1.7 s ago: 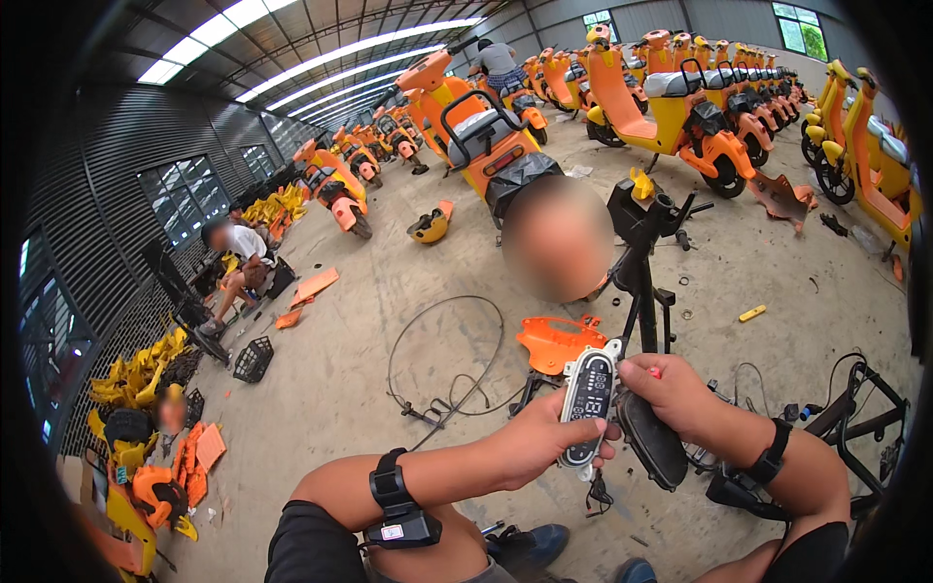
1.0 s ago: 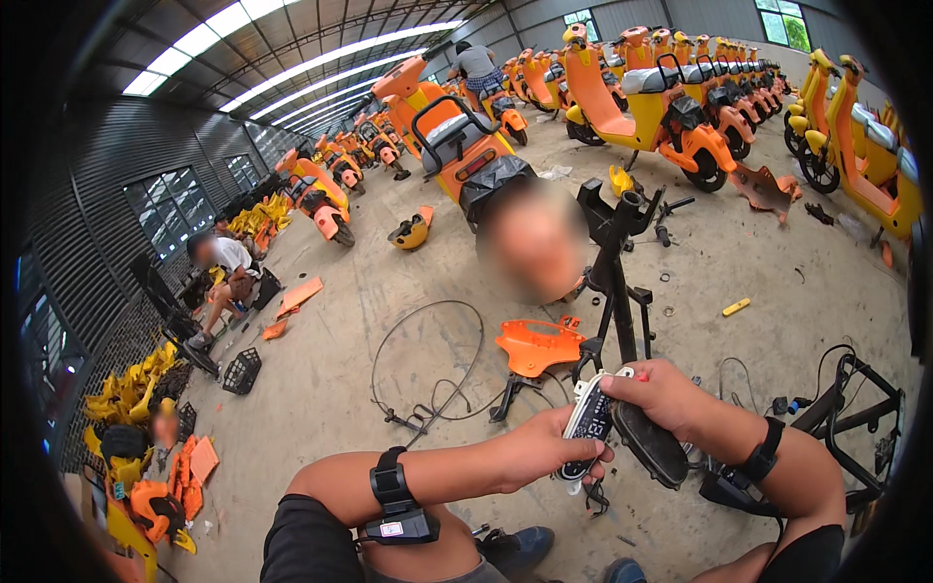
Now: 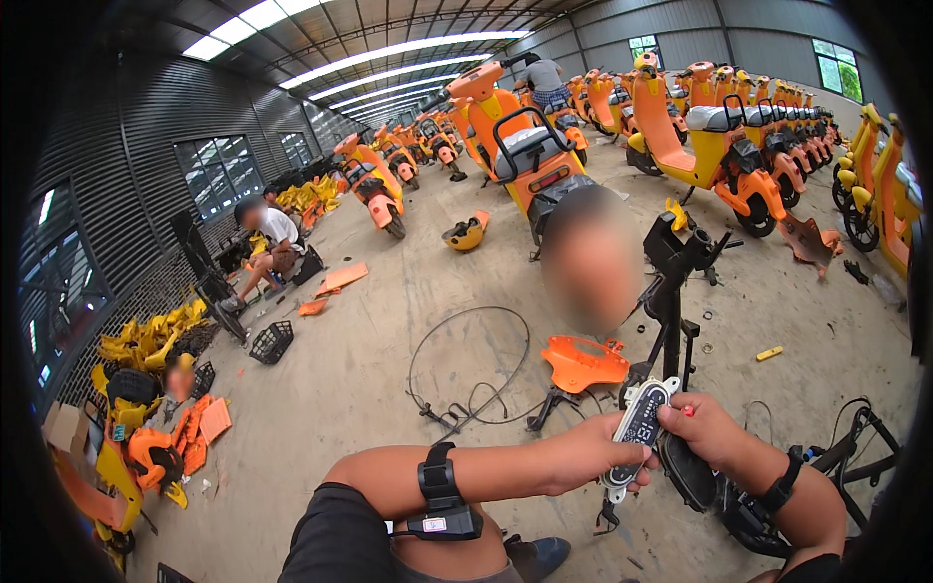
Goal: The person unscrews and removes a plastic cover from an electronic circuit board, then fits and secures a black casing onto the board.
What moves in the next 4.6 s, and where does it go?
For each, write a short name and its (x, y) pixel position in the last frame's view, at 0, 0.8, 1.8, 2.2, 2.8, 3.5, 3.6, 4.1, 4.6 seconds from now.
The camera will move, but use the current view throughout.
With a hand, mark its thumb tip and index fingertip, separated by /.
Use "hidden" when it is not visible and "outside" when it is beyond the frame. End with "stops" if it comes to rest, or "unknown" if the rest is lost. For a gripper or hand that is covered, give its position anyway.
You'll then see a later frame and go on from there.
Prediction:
white-framed display circuit board: (639, 431) (626, 417) (639, 422) (634, 419) (644, 429) stops
black oval plastic cover: (687, 469) (681, 456) (664, 421) (651, 422) (651, 434) (649, 432) (642, 428) stops
red-handled screwdriver: (687, 411) (684, 393) (714, 378) (708, 385) (713, 386) (703, 390) (702, 389) (693, 401) (692, 404)
left hand: (648, 450)/(655, 439) (642, 430)/(646, 423) (667, 412)/(682, 414) (666, 443)/(670, 429) (666, 444)/(671, 432) (663, 449)/(664, 430) (658, 447)/(659, 429) (656, 447)/(663, 429) (651, 436)/(661, 437)
right hand: (660, 409)/(654, 427) (662, 383)/(649, 406) (688, 365)/(670, 362) (678, 380)/(669, 371) (678, 386)/(681, 366) (673, 390)/(666, 375) (667, 385)/(661, 370) (665, 393)/(649, 390) (661, 399)/(648, 398)

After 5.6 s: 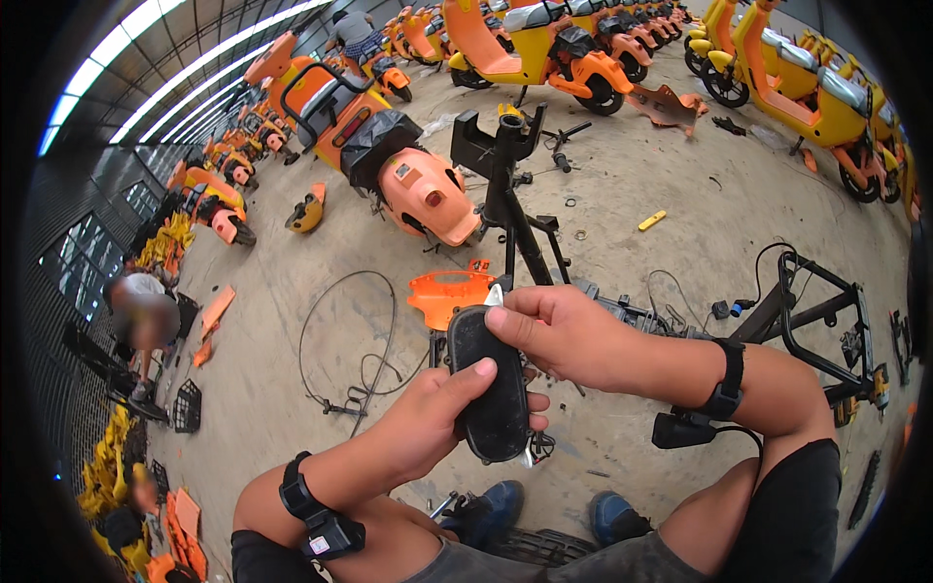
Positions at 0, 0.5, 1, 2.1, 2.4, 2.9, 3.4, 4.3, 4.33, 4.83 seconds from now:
white-framed display circuit board: (493, 379) (508, 389) (498, 375) (453, 337) (436, 328) (433, 334) (438, 326) (458, 314) (457, 315) (440, 343)
black oval plastic cover: (488, 383) (507, 397) (498, 383) (446, 342) (431, 338) (427, 349) (433, 342) (451, 322) (451, 323) (442, 365)
red-handled screwdriver: (541, 329) (537, 335) (546, 326) (521, 374) (530, 373) hidden hidden (548, 361) (549, 363) hidden
left hand: (490, 358)/(526, 375) (521, 388)/(537, 388) (517, 393)/(531, 399) (452, 337)/(480, 327) (421, 346)/(467, 321) (430, 369)/(460, 334) (442, 358)/(457, 313) (411, 328)/(423, 298) (410, 331)/(424, 295) (435, 371)/(437, 329)
right hand: (489, 321)/(491, 346) (490, 350)/(493, 355) (497, 329)/(495, 340) (490, 332)/(490, 321) (478, 399)/(485, 355) (484, 408)/(498, 385) (488, 397)/(497, 376) (503, 366)/(509, 354) (502, 372)/(502, 352) (496, 407)/(484, 374)

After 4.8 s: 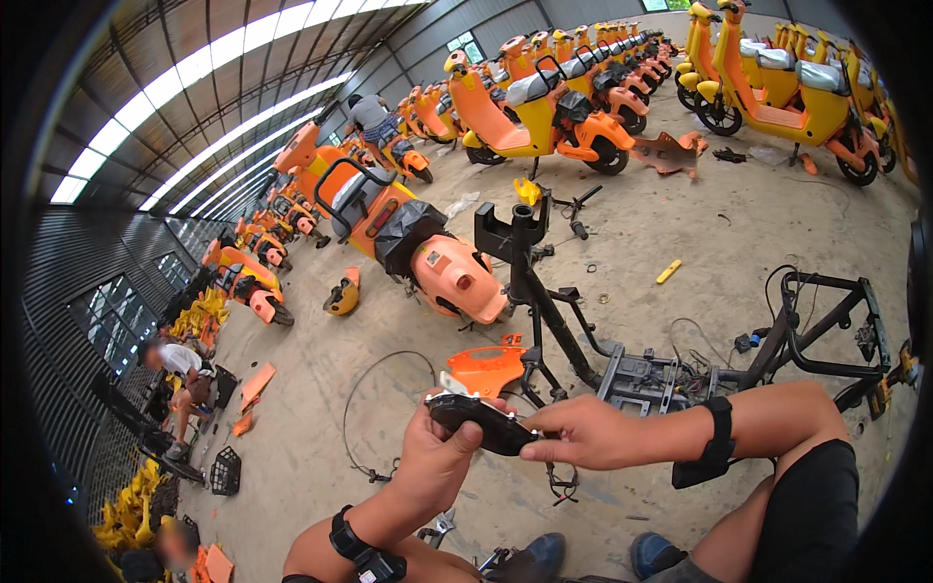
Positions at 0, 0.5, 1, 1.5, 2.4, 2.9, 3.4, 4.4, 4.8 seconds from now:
white-framed display circuit board: (478, 407) (498, 413) (493, 462) (497, 465) (484, 416) (482, 406) (481, 410) (476, 407) (484, 390)
black oval plastic cover: (481, 424) (496, 427) (493, 474) (498, 477) (487, 433) (479, 413) (478, 417) (474, 411) (487, 383)
red-handled screwdriver: hidden hidden hidden hidden hidden hidden hidden (561, 475) (578, 425)
left hand: (475, 427)/(476, 396) (519, 444)/(494, 408) (519, 481)/(496, 446) (523, 478)/(503, 447) (480, 444)/(480, 408) (452, 400)/(472, 386) (450, 402)/(470, 389) (436, 388)/(461, 384) (450, 396)/(464, 392)
right hand: (528, 455)/(518, 431) (524, 447)/(525, 416) (531, 480)/(516, 444) (540, 472)/(521, 446) (529, 446)/(529, 429) (530, 406)/(535, 415) (534, 444)/(536, 437) (516, 453)/(527, 473) (542, 382)/(544, 404)

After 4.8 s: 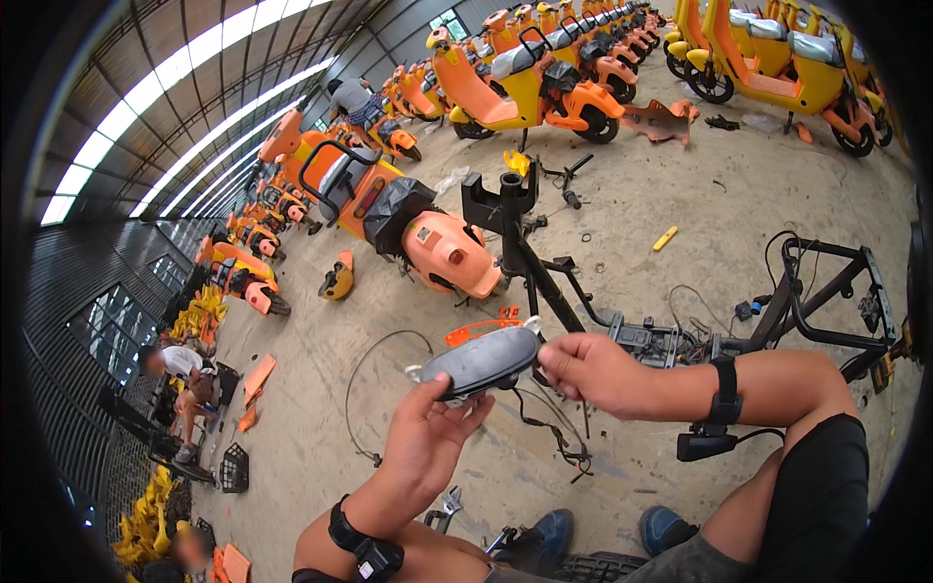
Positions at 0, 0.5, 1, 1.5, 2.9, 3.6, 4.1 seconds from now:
white-framed display circuit board: (480, 367) (524, 398) (500, 382) (506, 384) (477, 367) stops
black oval plastic cover: (483, 360) (526, 401) (502, 381) (508, 385) (477, 371) (470, 380) (473, 384)
red-handled screwdriver: (580, 399) (587, 382) (557, 389) (559, 402) (565, 377) (570, 386) hidden
left hand: (444, 375)/(460, 370) (529, 442)/(549, 426) (517, 408)/(531, 405) (523, 416)/(528, 413) (496, 395)/(513, 387) (494, 406)/(510, 384) (504, 405)/(515, 388)
right hand: (540, 356)/(544, 378) (536, 330)/(543, 353) (536, 332)/(529, 366) (529, 357)/(532, 374) (522, 382)/(524, 383) (525, 410)/(521, 386) (524, 421)/(510, 377)

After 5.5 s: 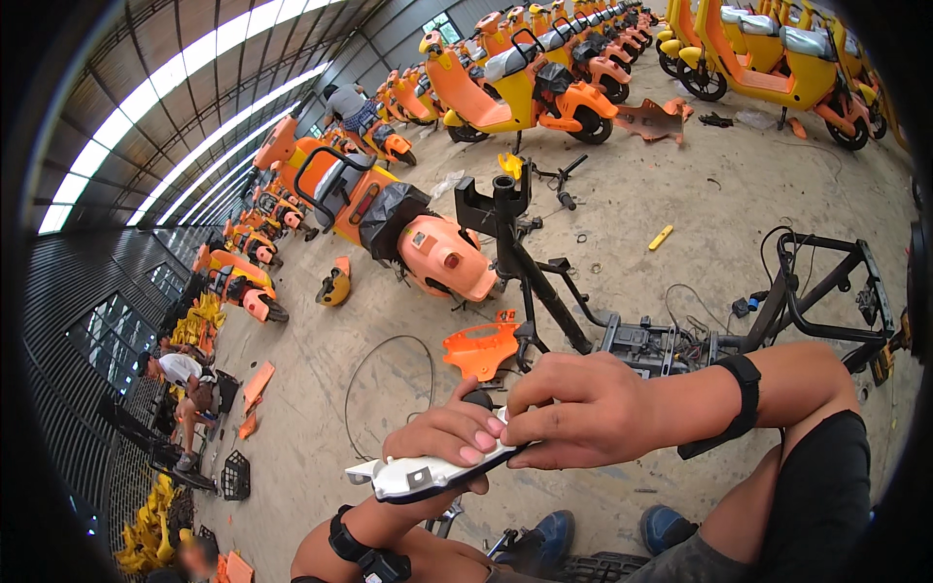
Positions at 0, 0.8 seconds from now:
white-framed display circuit board: (432, 469) (445, 416)
black oval plastic cover: (445, 485) (455, 432)
left hand: (498, 489)/(471, 461) (497, 460)/(482, 411)

